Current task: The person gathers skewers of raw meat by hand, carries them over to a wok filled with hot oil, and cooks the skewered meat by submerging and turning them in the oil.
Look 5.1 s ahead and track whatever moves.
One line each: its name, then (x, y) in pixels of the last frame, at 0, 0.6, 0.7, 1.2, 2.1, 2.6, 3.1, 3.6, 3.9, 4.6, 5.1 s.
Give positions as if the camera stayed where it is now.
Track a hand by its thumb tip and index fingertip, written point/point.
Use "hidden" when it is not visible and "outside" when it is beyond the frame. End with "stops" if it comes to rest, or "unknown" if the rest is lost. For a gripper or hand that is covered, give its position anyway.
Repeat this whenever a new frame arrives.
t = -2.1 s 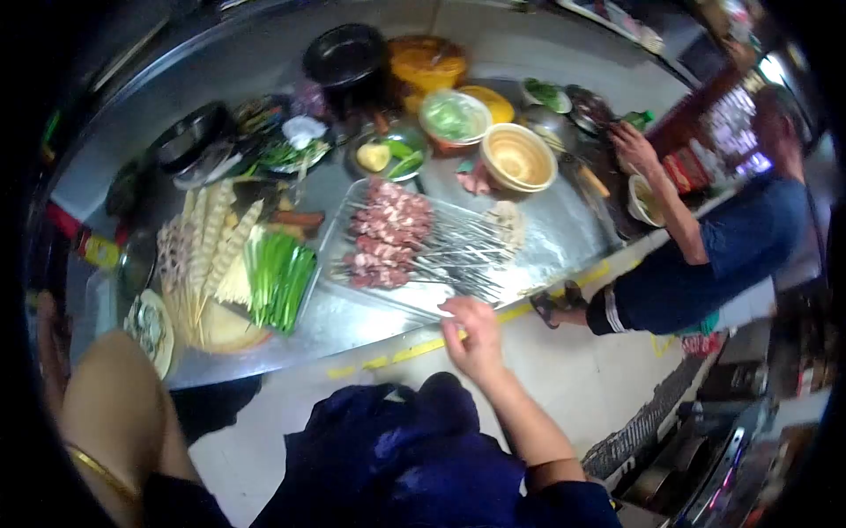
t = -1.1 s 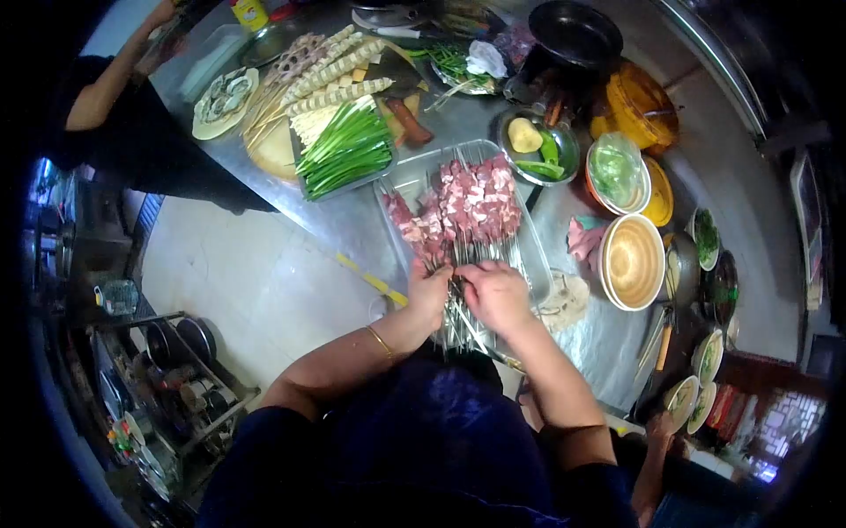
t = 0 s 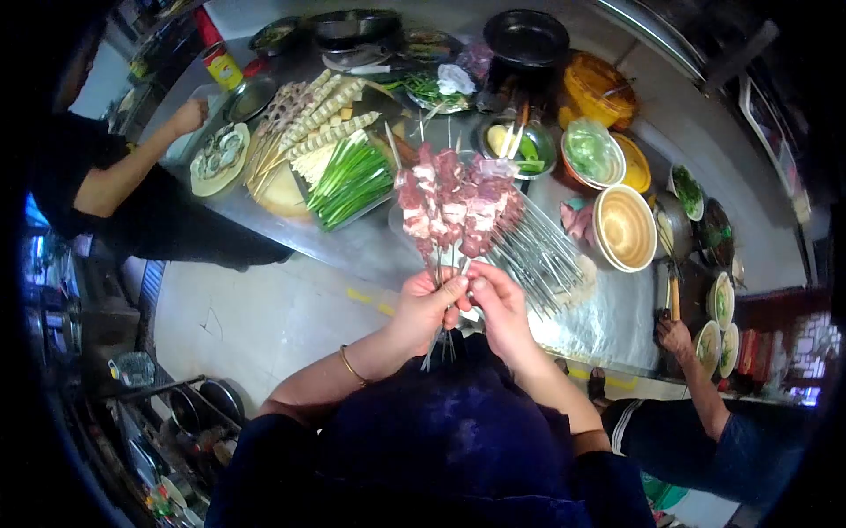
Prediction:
small bunch of raw meat skewers: (447, 218) (484, 202) (489, 197) (513, 203) (518, 183) (504, 217) (517, 201) (504, 185) (495, 177) (437, 151) (406, 194)
left hand: (460, 276)/(468, 277) (473, 258)/(485, 255) (478, 251)/(487, 252) (497, 252)/(504, 259) (468, 236)/(481, 230) (500, 289)/(503, 282) (485, 281)/(488, 268) (474, 265)/(479, 259) (467, 250)/(467, 260) (449, 214)/(450, 194) (392, 205)/(388, 202)
right hand: (474, 282)/(465, 269) (487, 242)/(479, 234) (496, 237)/(488, 225) (522, 244)/(516, 237) (549, 247)/(538, 256) (539, 257)/(532, 246) (509, 237)/(529, 206) (511, 204)/(512, 201) (508, 201)/(504, 199) (481, 193)/(468, 207) (437, 262)/(432, 243)

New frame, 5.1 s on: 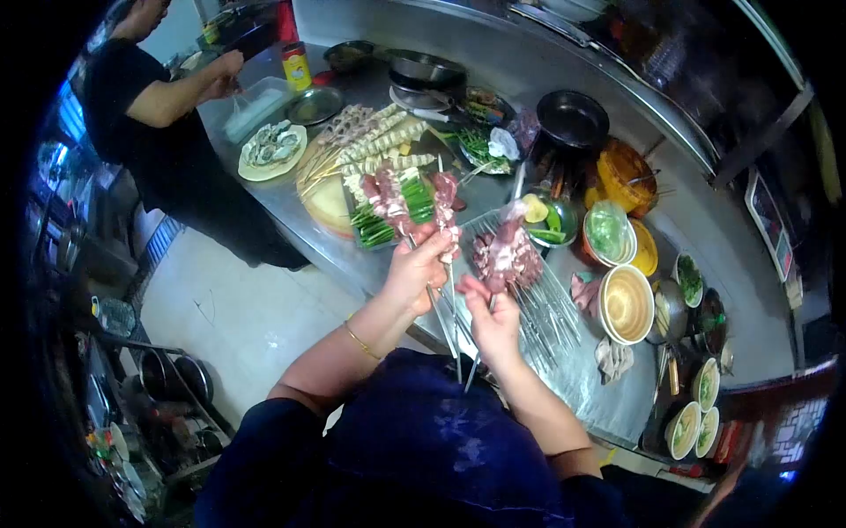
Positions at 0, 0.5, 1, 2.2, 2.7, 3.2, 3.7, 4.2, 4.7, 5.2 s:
small bunch of raw meat skewers: (456, 231) (462, 226) (467, 231) (474, 227) (520, 275) (520, 283) (483, 248) (436, 256) (459, 242) (479, 245)
left hand: (448, 235)/(444, 231) (434, 216)/(447, 217) (450, 225)/(461, 221) (459, 188)/(469, 199) (472, 273)/(477, 255) (453, 263)/(461, 269) (403, 231)/(419, 230) (403, 204)/(417, 217) (443, 218)/(447, 226) (448, 235)/(457, 229)
right hand: (469, 293)/(466, 277) (475, 300)/(469, 299) (488, 321)/(480, 320) (506, 350)/(495, 342) (538, 344)/(526, 339) (558, 349)/(545, 341) (537, 342)/(537, 322) (493, 353)/(480, 347) (498, 357)/(484, 351) (522, 337)/(512, 328)

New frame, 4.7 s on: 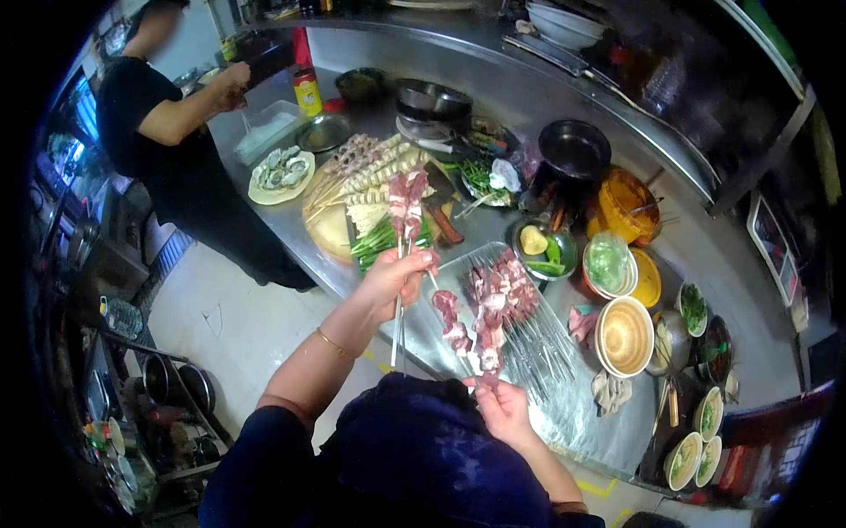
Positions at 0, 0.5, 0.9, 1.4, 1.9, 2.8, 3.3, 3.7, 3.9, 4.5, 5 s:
small bunch of raw meat skewers: (447, 277) (469, 279) (475, 299) (523, 296) (630, 338) stops
left hand: (428, 255)/(433, 262) (437, 270)/(447, 264) (476, 334)/(492, 332) (525, 351)/(534, 347) (703, 395)/(706, 375) (450, 336)/(459, 337) (495, 335)/(502, 340) (504, 346)/(499, 333) (503, 344)/(502, 331) (500, 336)/(500, 325) (497, 348)/(495, 336)
right hand: (479, 390)/(466, 383) (506, 371)/(497, 362) (494, 352)/(482, 351) (506, 377)/(503, 363) (614, 372)/(608, 375) (626, 385)/(632, 378) (517, 328)/(537, 313) (519, 332)/(532, 319) (524, 330)/(534, 320) (533, 322)/(542, 312) (542, 329)/(545, 317)

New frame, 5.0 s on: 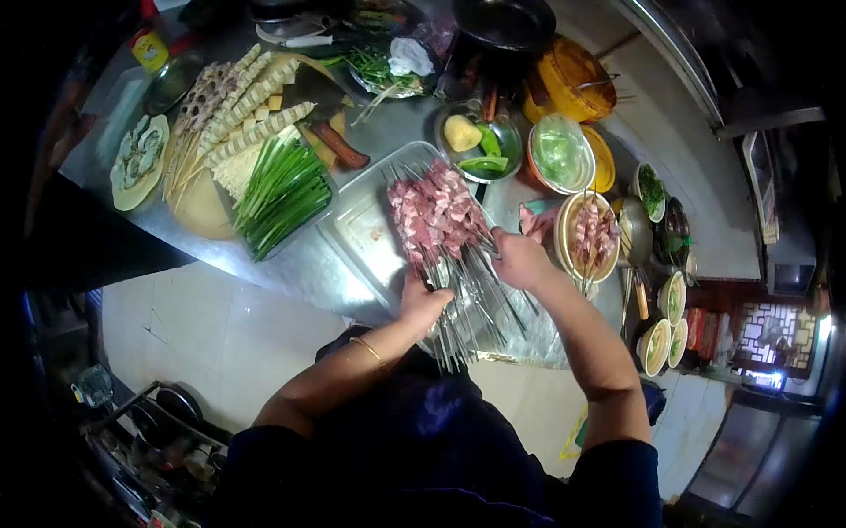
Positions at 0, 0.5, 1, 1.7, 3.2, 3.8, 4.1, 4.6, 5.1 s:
large bunch of raw meat skewers: (447, 214) (461, 197) (453, 212) (526, 175) (556, 267) (556, 271) (555, 274) (558, 276) (548, 283)
left hand: (448, 292)/(441, 273) (431, 299)/(428, 280) (433, 283)/(420, 272) (434, 274)/(414, 269) (525, 356)/(523, 339) (527, 351)/(531, 340) (534, 365)/(534, 347) (543, 367)/(535, 351) (528, 363)/(528, 352)
right hand: (500, 260)/(500, 242) (522, 238)/(519, 223) (471, 268)/(484, 256) (511, 239)/(515, 226) (516, 351)/(521, 337) (518, 363)/(521, 345) (540, 371)/(529, 357) (539, 369)/(541, 353) (536, 373)/(527, 354)

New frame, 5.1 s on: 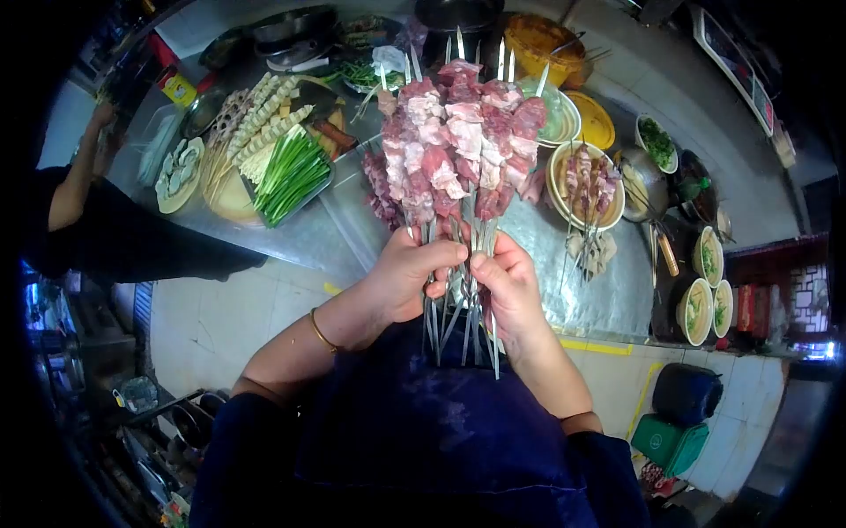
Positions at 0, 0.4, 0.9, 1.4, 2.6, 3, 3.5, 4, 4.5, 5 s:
small bunch of raw meat skewers: (588, 191) (588, 191) (588, 191) (588, 191) (588, 191) (587, 189) (590, 188) (589, 186) (564, 146) hidden
large bunch of raw meat skewers: (459, 158) (463, 158) (457, 161) (440, 157) (363, 126) (396, 152) (402, 147) (382, 159) (369, 170) (293, 195)
left hand: (465, 248)/(465, 239) (459, 254)/(463, 241) (455, 254)/(457, 239) (457, 249)/(457, 238) (388, 183)/(395, 188) (424, 210)/(422, 215) (435, 206)/(435, 210) (419, 219)/(419, 222) (391, 229)/(395, 236) (361, 246)/(356, 237)
right hand: (473, 257)/(463, 240) (472, 263)/(463, 238) (466, 263)/(456, 233) (455, 258)/(451, 238) (602, 237)/(599, 239) (591, 227)/(585, 234) (593, 226)/(577, 231) (583, 225)/(573, 227) (528, 230)/(523, 230) (357, 288)/(370, 271)

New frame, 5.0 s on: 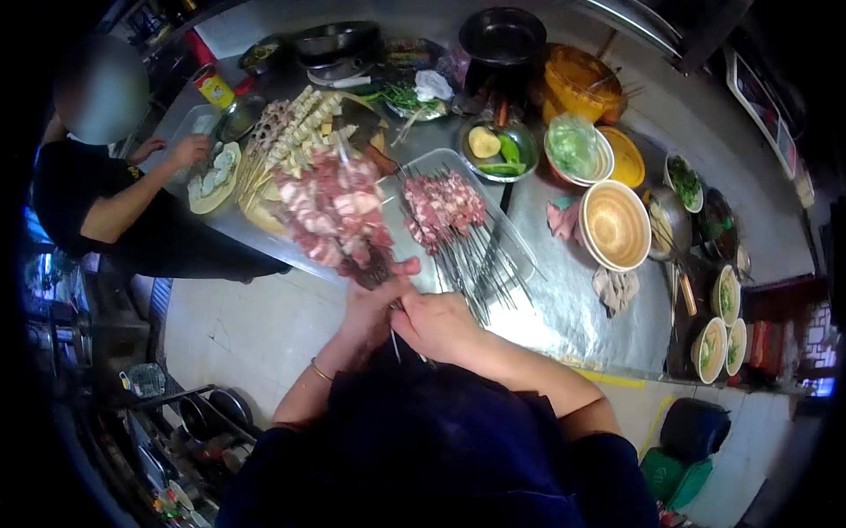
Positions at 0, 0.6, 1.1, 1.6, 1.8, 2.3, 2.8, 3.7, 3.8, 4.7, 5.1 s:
large bunch of raw meat skewers: (340, 222) (262, 256) (268, 264) (275, 253) (278, 253) (306, 219) (326, 224) (279, 265) (281, 272) (353, 220) (389, 198)
single raw meat skewer: hidden (408, 231) (408, 231) (425, 256) (411, 246) (331, 211) hidden hidden hidden hidden hidden
clear plastic tray of skewers: (456, 235) (456, 235) (456, 235) (456, 235) (456, 235) (456, 235) (456, 235) (456, 235) (456, 235) (499, 286) (515, 305)
left hand: (404, 278)/(399, 269) (323, 291)/(314, 286) (318, 293)/(312, 288) (324, 289)/(318, 288) (328, 288)/(320, 283) (341, 283)/(357, 247) (385, 292)/(374, 257) (356, 314)/(350, 315) (360, 318)/(354, 317) unknown
right hand: (397, 318)/(410, 302) (442, 250)/(447, 236) (459, 236)/(461, 224) (454, 274)/(455, 261) (442, 266)/(451, 271) (348, 258)/(346, 249) (381, 270)/(391, 259) (453, 271)/(473, 215) (454, 265)/(474, 213) unknown

